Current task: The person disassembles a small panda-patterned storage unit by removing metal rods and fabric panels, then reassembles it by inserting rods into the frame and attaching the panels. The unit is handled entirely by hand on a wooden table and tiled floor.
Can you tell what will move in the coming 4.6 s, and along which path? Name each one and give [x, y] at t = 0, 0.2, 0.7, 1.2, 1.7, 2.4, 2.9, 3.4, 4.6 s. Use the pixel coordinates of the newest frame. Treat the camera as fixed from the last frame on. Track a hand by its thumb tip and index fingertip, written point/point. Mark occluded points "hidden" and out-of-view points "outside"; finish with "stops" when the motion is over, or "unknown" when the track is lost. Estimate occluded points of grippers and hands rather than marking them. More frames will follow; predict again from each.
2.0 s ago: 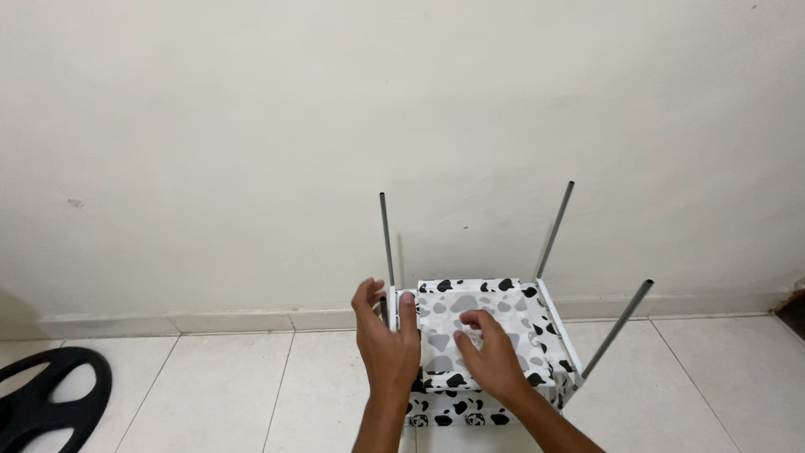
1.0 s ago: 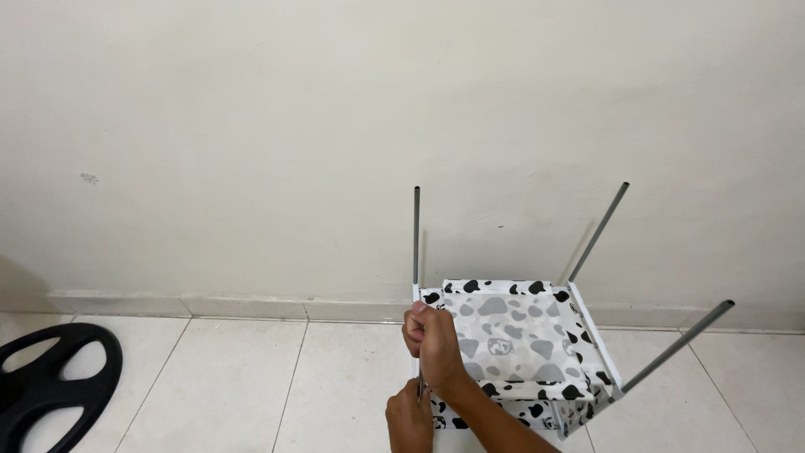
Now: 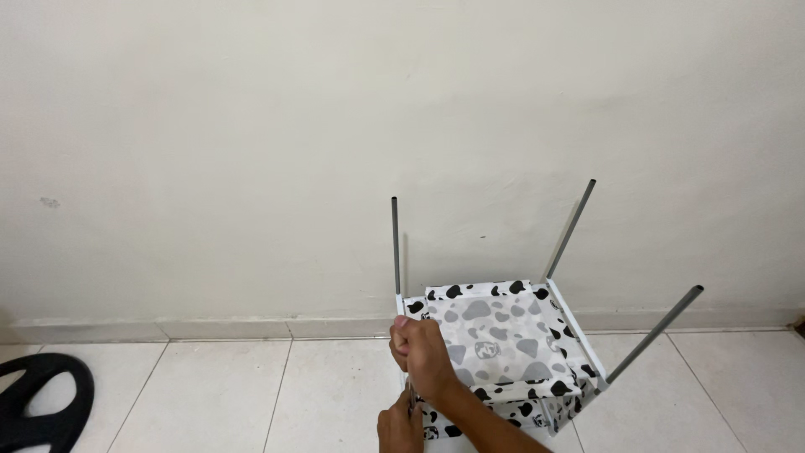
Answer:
gray metal rod: [411, 370] [412, 370] [413, 370] [420, 367] [418, 363] [409, 373] [488, 287] [494, 351] [489, 324]
left hand: [417, 407]/[410, 383] [418, 413]/[409, 382] [421, 405]/[418, 395] [419, 400]/[415, 381] [419, 404]/[415, 375] [418, 408]/[411, 378] [415, 405]/[407, 376] [413, 410]/[408, 381] [407, 421]/[403, 389]
right hand: [402, 318]/[419, 352] [411, 319]/[425, 353] [393, 317]/[409, 360] [422, 304]/[415, 351] [428, 298]/[419, 348] [390, 316]/[421, 355] [539, 224]/[527, 237] [567, 333]/[557, 341] [489, 333]/[482, 322]

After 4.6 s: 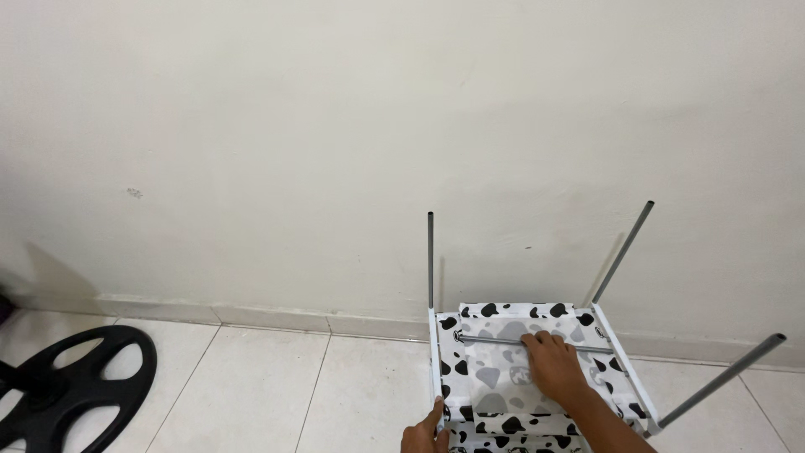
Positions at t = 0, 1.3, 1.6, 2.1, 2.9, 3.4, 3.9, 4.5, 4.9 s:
gray metal rod: [533, 344] [549, 374] stops
gray metal rod: [430, 260] [430, 260] [441, 267] [438, 264] [442, 253] [443, 253] [442, 257] stops
left hand: [441, 434]/[438, 400] [451, 427]/[439, 404] [458, 432]/[443, 407] [450, 330]/[437, 318] stops
right hand: [532, 352]/[525, 339] [463, 301]/[474, 280] [430, 243]/[428, 248] [444, 229]/[443, 259] [441, 225]/[446, 264] [441, 226]/[444, 262] [435, 229]/[443, 264] [433, 233]/[456, 263] [440, 230]/[453, 265]

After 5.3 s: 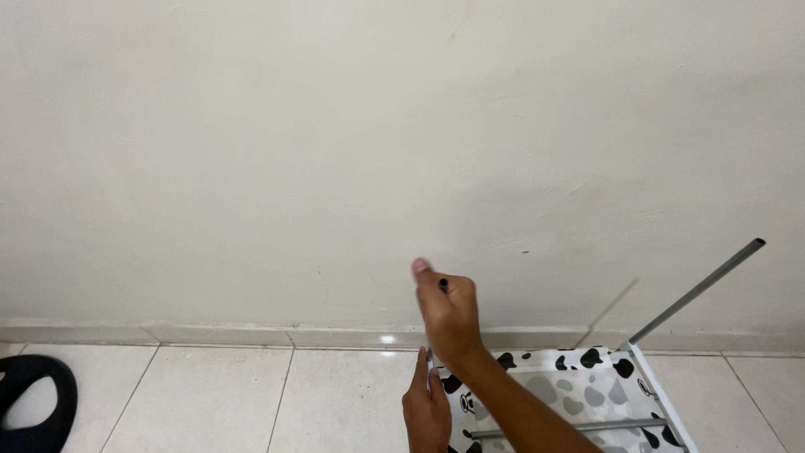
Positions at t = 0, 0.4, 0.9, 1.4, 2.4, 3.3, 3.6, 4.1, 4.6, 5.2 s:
gray metal rod: [436, 321] [508, 276] [587, 427] outside outside outside outside stops
left hand: [432, 371]/[422, 350] [426, 372]/[414, 350] [440, 408]/[459, 410] outside outside outside outside outside outside outside
right hand: [423, 259]/[439, 310] [534, 187]/[554, 247] [733, 382]/[709, 403] outside outside/[658, 449] outside outside outside outside outside

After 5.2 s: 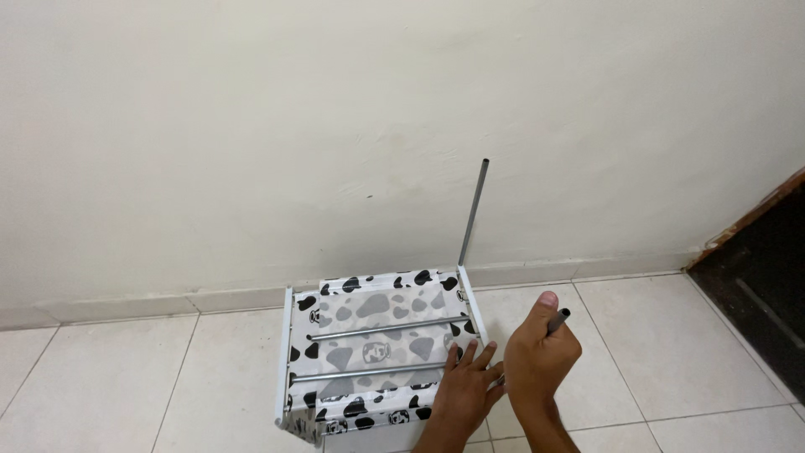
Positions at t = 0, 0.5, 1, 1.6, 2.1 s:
right hand: [545, 293]/[524, 342] [545, 290]/[533, 344] [547, 292]/[541, 342] stops

